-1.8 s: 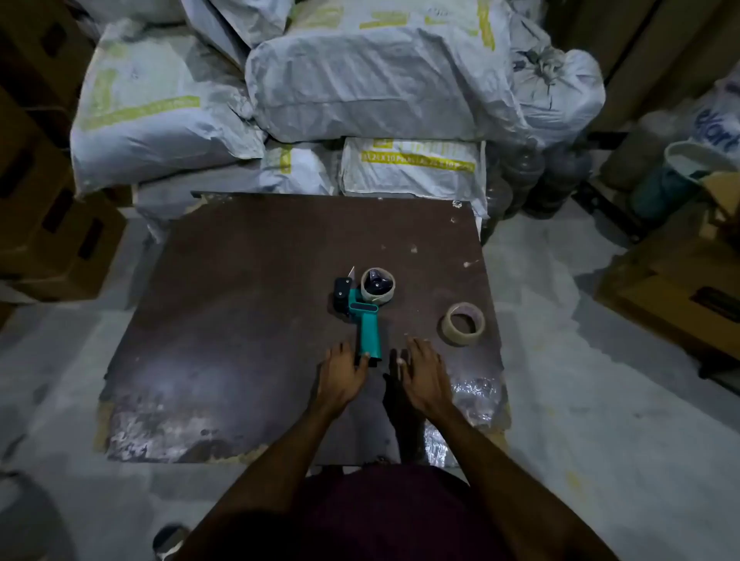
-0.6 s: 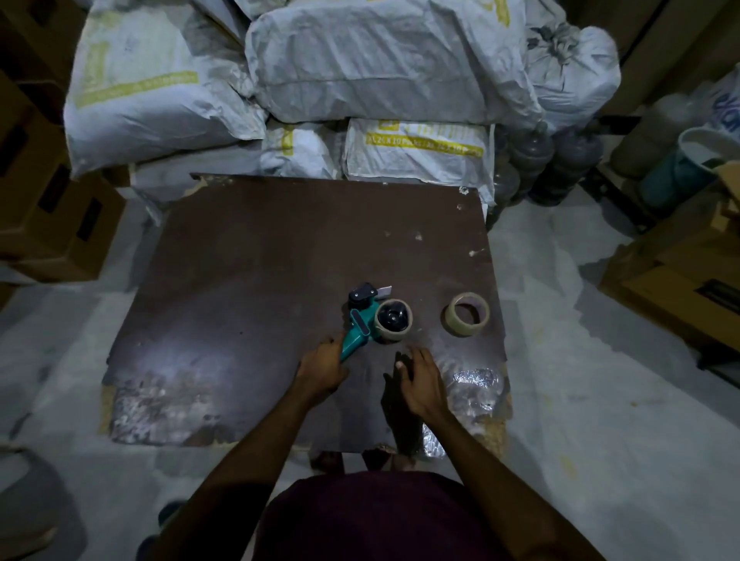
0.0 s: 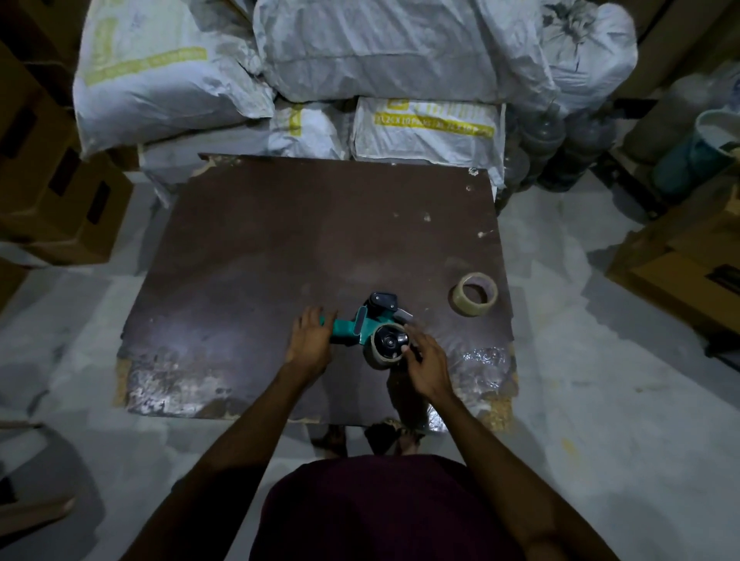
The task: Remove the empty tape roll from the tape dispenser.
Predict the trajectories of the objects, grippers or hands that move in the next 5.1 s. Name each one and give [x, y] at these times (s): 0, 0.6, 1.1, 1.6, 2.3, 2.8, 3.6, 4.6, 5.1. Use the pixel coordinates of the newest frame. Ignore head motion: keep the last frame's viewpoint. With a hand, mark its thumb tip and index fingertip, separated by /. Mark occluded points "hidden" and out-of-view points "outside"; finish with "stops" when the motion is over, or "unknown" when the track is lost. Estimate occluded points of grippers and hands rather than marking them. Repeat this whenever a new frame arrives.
empty cardboard tape core: [387, 345] [391, 342] [390, 342] [391, 342] [393, 342] [394, 340] [377, 317] [244, 335] [241, 353]
left hand: [324, 351]/[332, 312] [382, 343]/[380, 360] [380, 341]/[371, 347] [383, 336]/[378, 343] [391, 342]/[384, 345] [385, 344]/[383, 341] [360, 330]/[368, 323] [226, 357]/[222, 345] [221, 369]/[218, 353]
right hand: [406, 348]/[407, 326] [405, 343]/[405, 342] [403, 333]/[401, 337] [396, 335]/[397, 340] [399, 339]/[403, 338] [401, 348]/[404, 338] [394, 311]/[391, 306] [258, 343]/[259, 324] [253, 347]/[240, 343]

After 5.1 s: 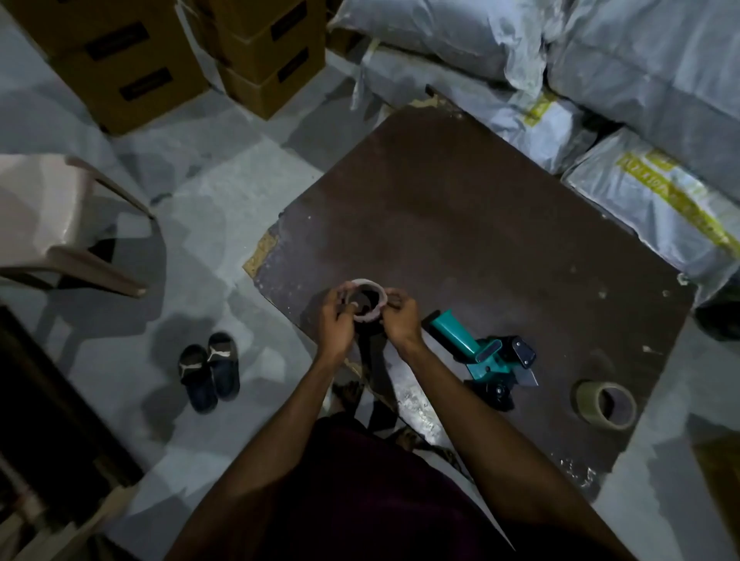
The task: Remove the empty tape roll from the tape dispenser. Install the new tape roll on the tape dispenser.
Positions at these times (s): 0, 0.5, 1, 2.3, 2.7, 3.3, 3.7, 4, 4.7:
tan packing tape roll: [606, 405] [606, 405] [606, 405] [607, 412] [562, 403] [514, 385] [509, 387] [510, 388] [514, 391]
left hand: [350, 309]/[354, 292] [350, 303]/[347, 290] [418, 309]/[423, 297] [546, 400]/[554, 395] [553, 392]/[546, 390] [504, 376]/[511, 375] [505, 374]/[508, 367] [513, 381]/[509, 367] [515, 421]/[517, 360]
right hand: [383, 308]/[377, 297] [377, 306]/[378, 292] [452, 329]/[457, 316] [577, 430]/[582, 425] [539, 438]/[545, 416] [545, 397]/[543, 382] [539, 403]/[533, 388] [541, 402]/[538, 393] [539, 406]/[538, 396]

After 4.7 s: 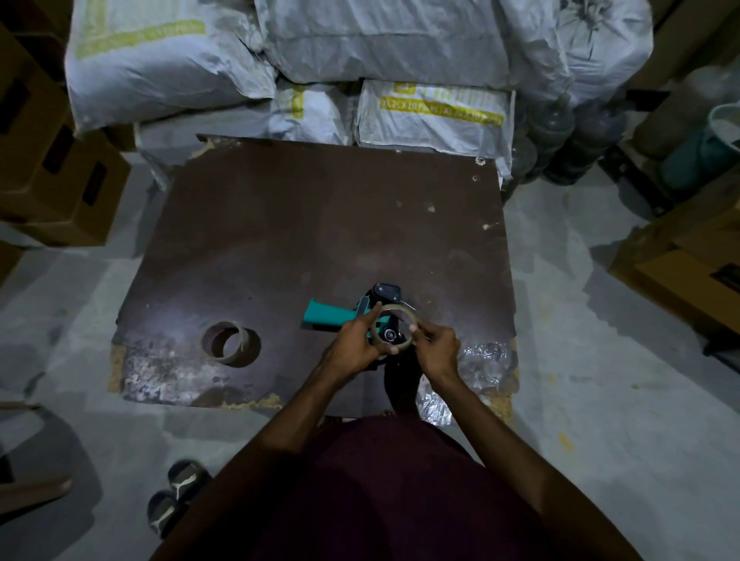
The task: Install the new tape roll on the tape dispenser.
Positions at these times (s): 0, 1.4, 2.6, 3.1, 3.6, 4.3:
left hand: [401, 350]/[381, 302] [397, 354]/[378, 305] [392, 356]/[376, 304] [393, 358]/[378, 306] [388, 359]/[388, 306] [386, 353]/[389, 314]
right hand: [412, 326]/[410, 318] [412, 328]/[413, 317] [410, 336]/[411, 328] stops

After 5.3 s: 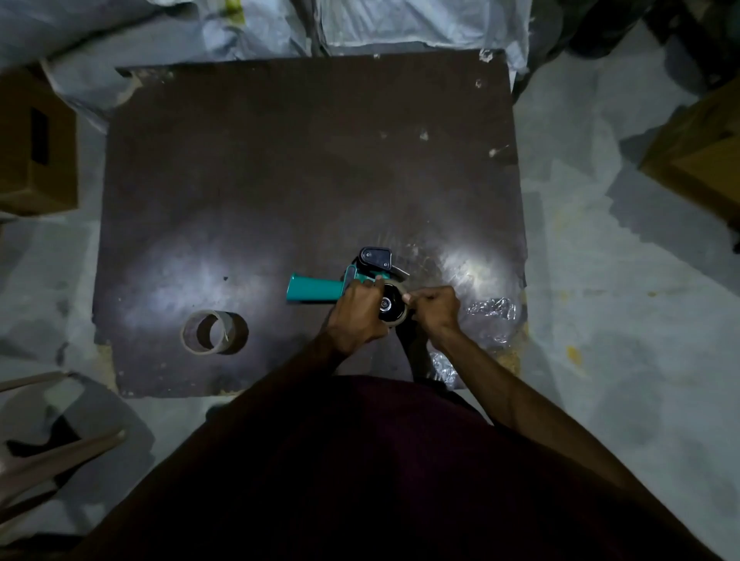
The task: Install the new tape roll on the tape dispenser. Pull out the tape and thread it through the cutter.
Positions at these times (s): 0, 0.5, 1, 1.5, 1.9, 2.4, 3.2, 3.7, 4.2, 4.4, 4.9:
teal tape dispenser: [353, 279] [353, 279] [355, 292] [368, 314] [370, 315] [376, 314] [378, 318] stops
tan packing tape roll: [390, 303] [386, 305] [387, 308] [387, 285] stops
left hand: [380, 328]/[376, 281] [383, 335]/[379, 291] [335, 317]/[337, 290] [375, 349]/[374, 351] [329, 317]/[337, 307] [364, 314]/[362, 293] [364, 306]/[357, 276] [361, 310]/[355, 274] [366, 307]/[360, 292] stops
right hand: [405, 298]/[406, 296] [405, 294]/[404, 291] [404, 308]/[399, 288] [388, 313]/[387, 290] [370, 332]/[383, 296] [376, 349]/[386, 295] [378, 351]/[387, 297] [381, 351]/[389, 296] stops

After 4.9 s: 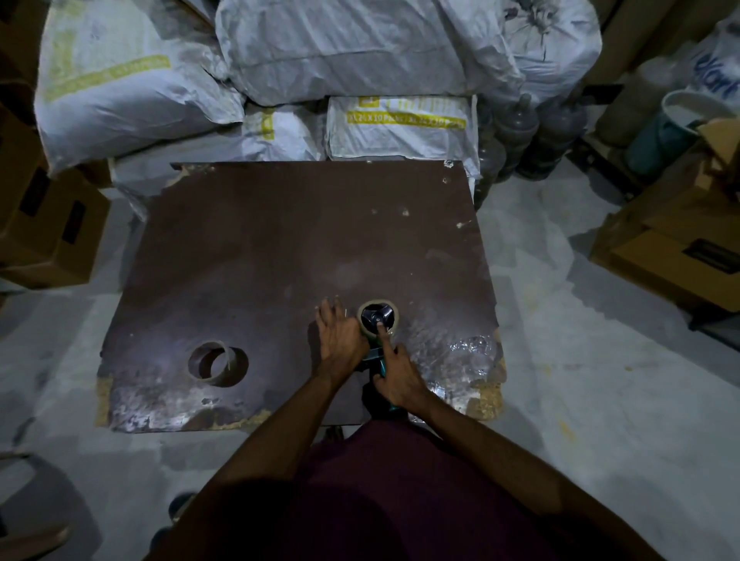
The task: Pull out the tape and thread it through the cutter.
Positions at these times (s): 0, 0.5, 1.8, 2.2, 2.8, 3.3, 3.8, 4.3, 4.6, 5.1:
teal tape dispenser: [371, 353] [373, 349] [381, 340] [379, 338] [374, 347] [372, 343] [384, 339] [390, 331] stops
tan packing tape roll: [377, 318] [377, 318] [381, 311] [380, 308] [374, 319] [373, 315] [388, 314] [398, 311] hidden hidden
left hand: [360, 339]/[353, 329] [356, 337]/[348, 322] [364, 340]/[359, 338] [362, 335]/[360, 331] [354, 342]/[352, 349] [348, 352]/[343, 352] [354, 343]/[348, 338] [350, 343]/[345, 341] [351, 314]/[344, 316] [365, 304]/[365, 308]
right hand: [376, 375]/[384, 322] [380, 373]/[389, 325] [385, 352]/[402, 325] [382, 350]/[400, 330] [376, 357]/[395, 331] [374, 356]/[391, 331] [382, 347]/[405, 322] [385, 336]/[407, 316] [386, 330]/[397, 345] [393, 328]/[400, 346]

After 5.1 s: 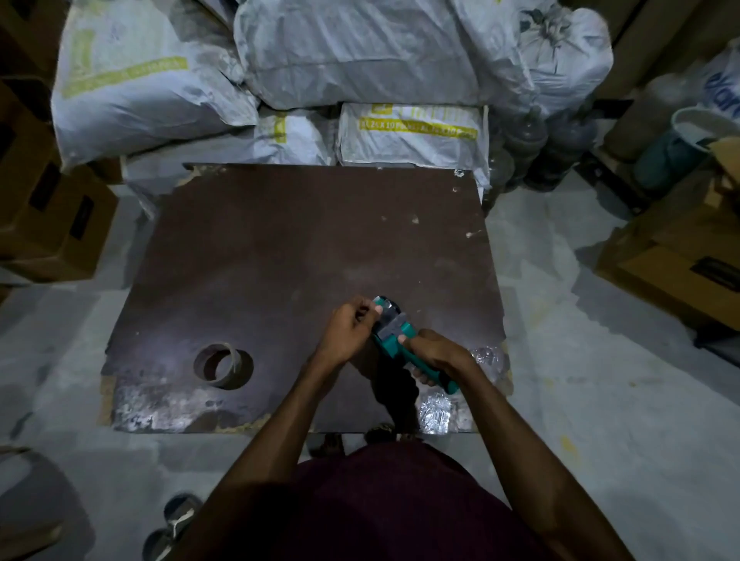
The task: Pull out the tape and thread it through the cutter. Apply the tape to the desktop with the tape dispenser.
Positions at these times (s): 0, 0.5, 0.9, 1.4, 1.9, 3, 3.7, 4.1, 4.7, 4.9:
teal tape dispenser: [399, 335] [399, 340] [394, 339] [394, 342] [399, 340] [395, 311] [372, 316] [360, 322] [362, 321] [368, 330]
left hand: [375, 312]/[375, 315] [373, 317]/[370, 323] [359, 323]/[358, 323] [363, 318]/[356, 327] [377, 309]/[377, 313] [394, 337]/[392, 359] [391, 358]/[393, 351] [382, 366]/[378, 362] [374, 365]/[370, 359] [378, 371]/[372, 363]
right hand: [402, 336]/[408, 354] [404, 341]/[407, 356] [398, 341]/[401, 352] [399, 344]/[403, 354] [403, 343]/[403, 360] [401, 311]/[397, 309] [392, 316]/[389, 309] [390, 327]/[391, 316] [415, 326]/[387, 360] [414, 344]/[392, 371]

